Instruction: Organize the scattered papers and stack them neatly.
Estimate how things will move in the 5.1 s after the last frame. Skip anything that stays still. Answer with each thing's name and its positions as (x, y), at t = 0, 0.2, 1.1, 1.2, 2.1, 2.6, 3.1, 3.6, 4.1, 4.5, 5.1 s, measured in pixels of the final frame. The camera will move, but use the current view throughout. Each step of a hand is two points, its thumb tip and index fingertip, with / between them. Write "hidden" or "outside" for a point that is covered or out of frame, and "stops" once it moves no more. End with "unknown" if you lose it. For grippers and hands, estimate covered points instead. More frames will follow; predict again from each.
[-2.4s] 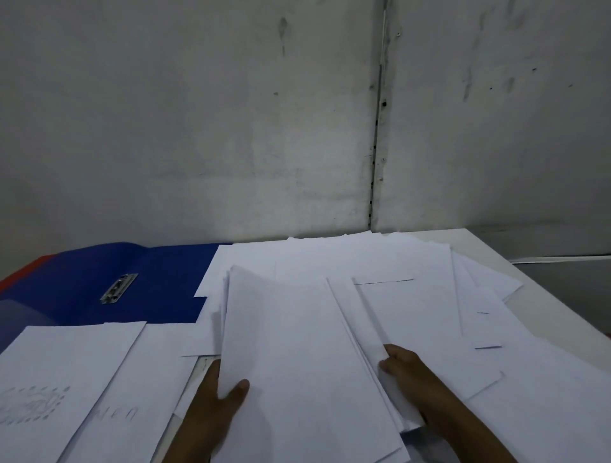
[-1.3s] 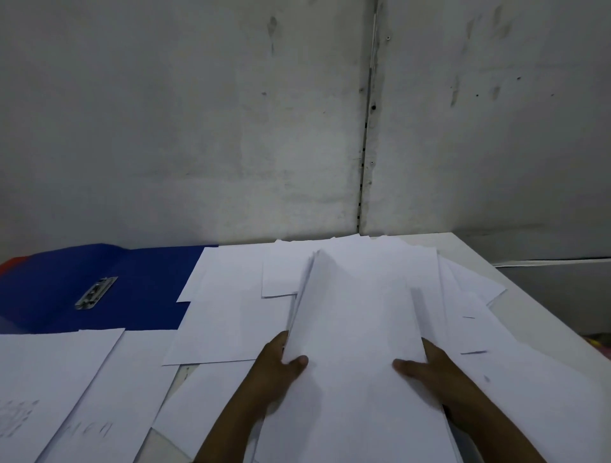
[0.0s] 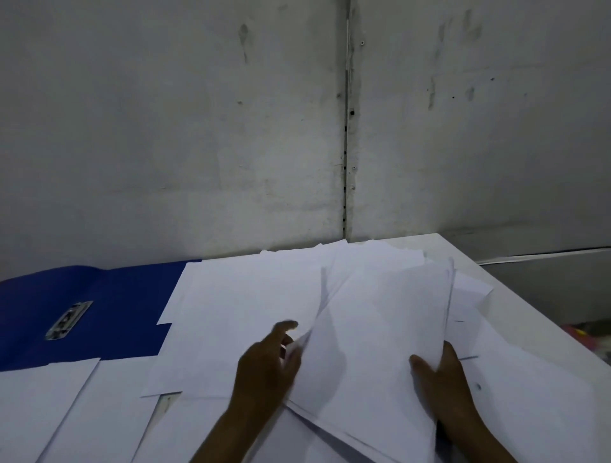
stack of white papers: (374, 358) (387, 364) (360, 362) (364, 361) (364, 364) (360, 378) (375, 367) (435, 384) (440, 390) (437, 391) (435, 383)
white paper sheet: (267, 325) (275, 356) (357, 356) hidden hidden hidden hidden hidden hidden hidden hidden
white paper sheet: (191, 339) (191, 339) (191, 339) (191, 339) (223, 340) (351, 373) (376, 364) hidden hidden hidden hidden
white paper sheet: hidden hidden hidden hidden hidden hidden (283, 310) (283, 310) (328, 345) (334, 346) (232, 350)
left hand: (304, 337)/(298, 317) (349, 368)/(347, 366) (349, 378)/(345, 372) (298, 374)/(305, 365) (249, 363)/(247, 350) (352, 419)/(369, 408) (341, 384)/(341, 375) (336, 403)/(307, 343) (316, 366)/(278, 339) (301, 347)/(299, 369) (177, 350)/(181, 363)
right hand: (413, 358)/(420, 338) (409, 357)/(416, 336) (405, 353)/(399, 345) (411, 353)/(407, 353) (416, 353)/(410, 352) (417, 346)/(409, 354) (408, 355)/(407, 335) (481, 370)/(489, 346) (490, 380)/(496, 354) (487, 381)/(494, 354) (468, 363)/(458, 339)

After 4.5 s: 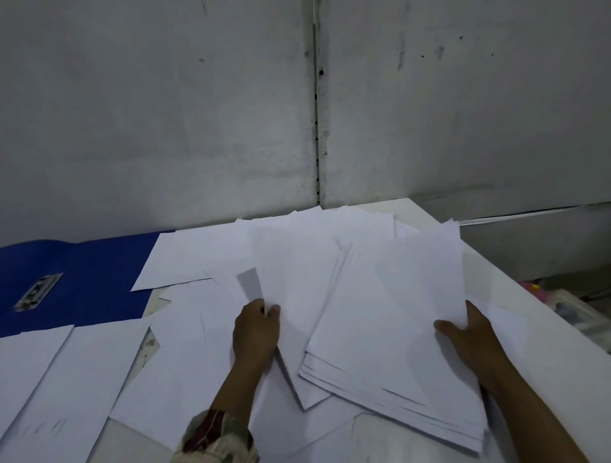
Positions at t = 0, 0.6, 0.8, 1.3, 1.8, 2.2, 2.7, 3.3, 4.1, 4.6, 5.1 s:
stack of white papers: (396, 334) (393, 326) (385, 332) (341, 357) (331, 330) (307, 336) (277, 344) (272, 340) (264, 350) (270, 346) (269, 345)
white paper sheet: (298, 296) (202, 306) (246, 324) (316, 335) (324, 322) hidden hidden hidden hidden hidden hidden
white paper sheet: hidden hidden hidden hidden hidden (325, 257) (325, 257) (339, 240) (285, 293) (237, 338) hidden
left hand: (272, 303)/(269, 322) (149, 311)/(155, 322) (193, 314)/(201, 323) (259, 316)/(244, 307) (268, 303)/(238, 294) (257, 308)/(251, 301) (228, 313)/(210, 299) (223, 318)/(208, 305) (213, 317)/(204, 305) (223, 310)/(205, 305) (222, 315)/(209, 303)
right hand: (438, 322)/(447, 299) (422, 307)/(414, 287) (400, 312)/(392, 292) (360, 290)/(370, 288) (365, 303)/(363, 285) (332, 311)/(335, 294) (359, 285)/(384, 271) (397, 282)/(409, 260) (377, 301)/(390, 272) (323, 322)/(324, 304) (318, 278)/(325, 259)

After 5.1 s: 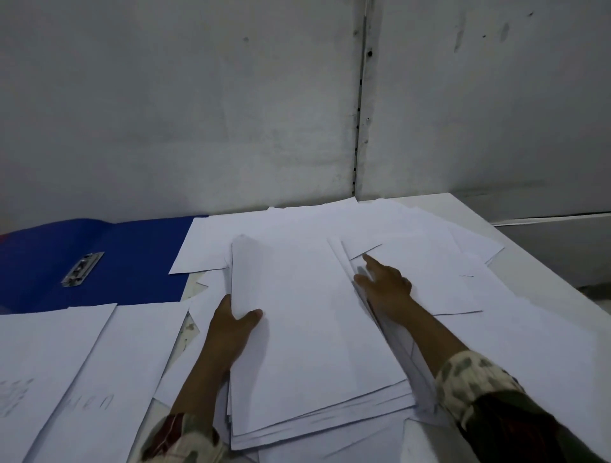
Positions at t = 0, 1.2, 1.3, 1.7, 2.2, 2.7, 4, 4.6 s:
stack of white papers: (305, 339) (307, 333) (307, 334) (298, 333) (302, 349) (302, 348) (259, 342) (293, 348)
white paper sheet: (422, 277) (428, 255) (438, 258) (388, 283) (313, 345) hidden hidden hidden
white paper sheet: hidden (427, 307) (427, 307) (427, 307) (427, 307) (427, 307) (390, 294) (288, 366)
left hand: (260, 305)/(245, 292) (257, 306)/(243, 290) (256, 304)/(244, 288) (257, 299)/(247, 281) (264, 293)/(249, 285) (258, 314)/(244, 293) (220, 310)/(203, 286) (251, 308)/(231, 303)
right hand: (356, 273)/(363, 254) (465, 282)/(489, 268) (478, 284)/(503, 274) (447, 298)/(449, 281) (362, 295)/(383, 267) (414, 313)/(434, 301) (418, 303)/(425, 275) (351, 305)/(352, 285)

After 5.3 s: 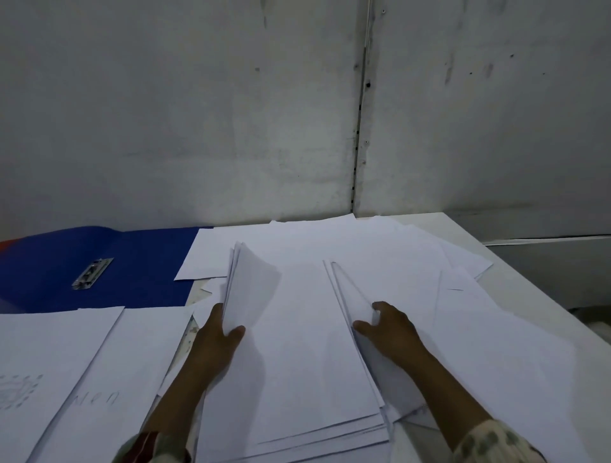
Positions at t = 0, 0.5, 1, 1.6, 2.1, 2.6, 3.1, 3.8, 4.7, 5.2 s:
stack of white papers: (286, 353) (260, 341) (261, 348) (290, 365) (308, 359) (327, 342) (399, 357) (408, 363) (429, 357) (429, 355)
white paper sheet: (374, 348) (369, 311) (398, 285) (336, 332) (309, 342) hidden hidden hidden hidden hidden
white paper sheet: hidden hidden hidden hidden (205, 342) (205, 342) (205, 342) (273, 366) (252, 353) (293, 359)
left hand: (242, 323)/(229, 307) (214, 308)/(203, 290) (215, 320)/(205, 304) (254, 320)/(242, 306) (269, 326)/(254, 308) (282, 317)/(269, 294) (295, 334)/(281, 312) (263, 350)/(197, 319) (182, 276)/(195, 280) (225, 273)/(224, 282)
right hand: (353, 320)/(371, 305) (421, 298)/(417, 313) (458, 293)/(451, 314) (394, 306)/(398, 294) (348, 319)/(361, 308) (363, 309)/(364, 309) (440, 324)/(441, 319) (448, 331)/(449, 323) (444, 307)/(444, 304) (414, 306)/(414, 303)

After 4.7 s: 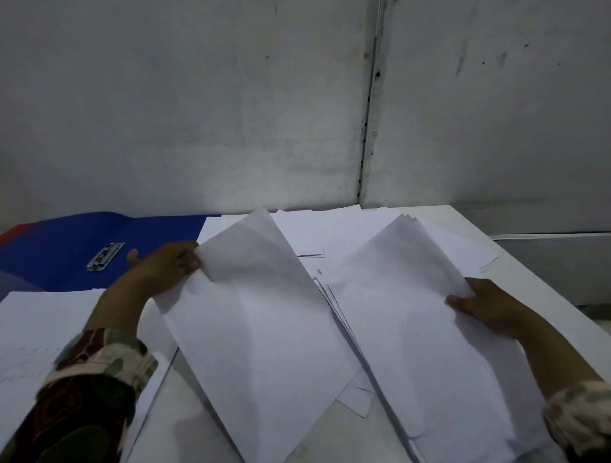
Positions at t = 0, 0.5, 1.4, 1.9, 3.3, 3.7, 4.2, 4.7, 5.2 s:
stack of white papers: (430, 344) (430, 341) (381, 355) (386, 335) (396, 355) (373, 356) (369, 326) (326, 330) (284, 323)
white paper sheet: (258, 334) (297, 341) (370, 348) (386, 330) hidden hidden hidden hidden hidden
white paper sheet: (286, 232) (286, 232) (286, 232) (286, 232) (319, 305) (357, 326) (367, 317) hidden hidden
left hand: (192, 259)/(204, 264) (233, 257)/(232, 266) (310, 272)/(307, 263) (283, 277)/(276, 268) (357, 297)/(365, 286) (409, 305)/(419, 315) (323, 280)/(281, 263) (288, 288)/(268, 277) (242, 288)/(227, 276)
right hand: (446, 296)/(446, 293) (416, 294)/(417, 291) (393, 310)/(392, 306) (425, 297)/(425, 296) (414, 306)/(415, 299) (424, 279)/(413, 286) (411, 302)/(410, 289) (362, 283)/(367, 280) (384, 283)/(432, 269)

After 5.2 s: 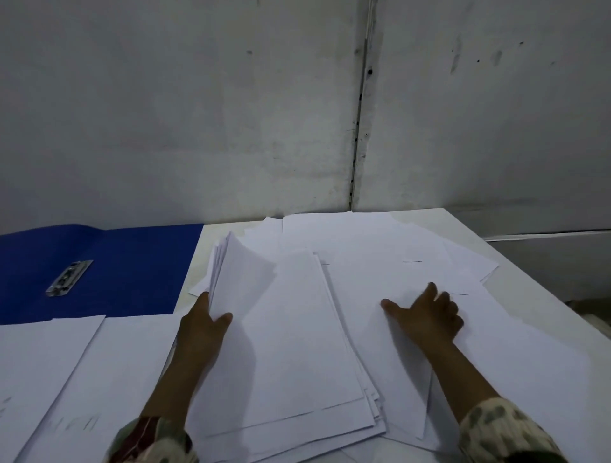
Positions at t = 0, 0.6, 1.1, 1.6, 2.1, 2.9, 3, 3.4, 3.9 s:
stack of white papers: (277, 348) (277, 349) (268, 348) (287, 385) (314, 380) (301, 375) (304, 372) (304, 359) (302, 376)
white paper sheet: (384, 329) (378, 328) (434, 282) (372, 315) (321, 363) hidden hidden hidden hidden
white paper sheet: (348, 237) (348, 237) (348, 237) (348, 237) (348, 237) (348, 237) (348, 237) (351, 232) (362, 274)
left hand: (228, 312)/(212, 298) (229, 313)/(210, 297) (223, 300)/(207, 283) (256, 317)/(238, 309) (274, 319)/(256, 325) (256, 328)/(243, 316) stops
right hand: (384, 300)/(433, 282) (389, 326)/(402, 309) (478, 305)/(479, 305) (420, 304)/(437, 292) (352, 327)/(379, 310) (358, 277)/(361, 262) (357, 269)/(358, 255) (359, 248)/(353, 250) (399, 288)/(412, 277)

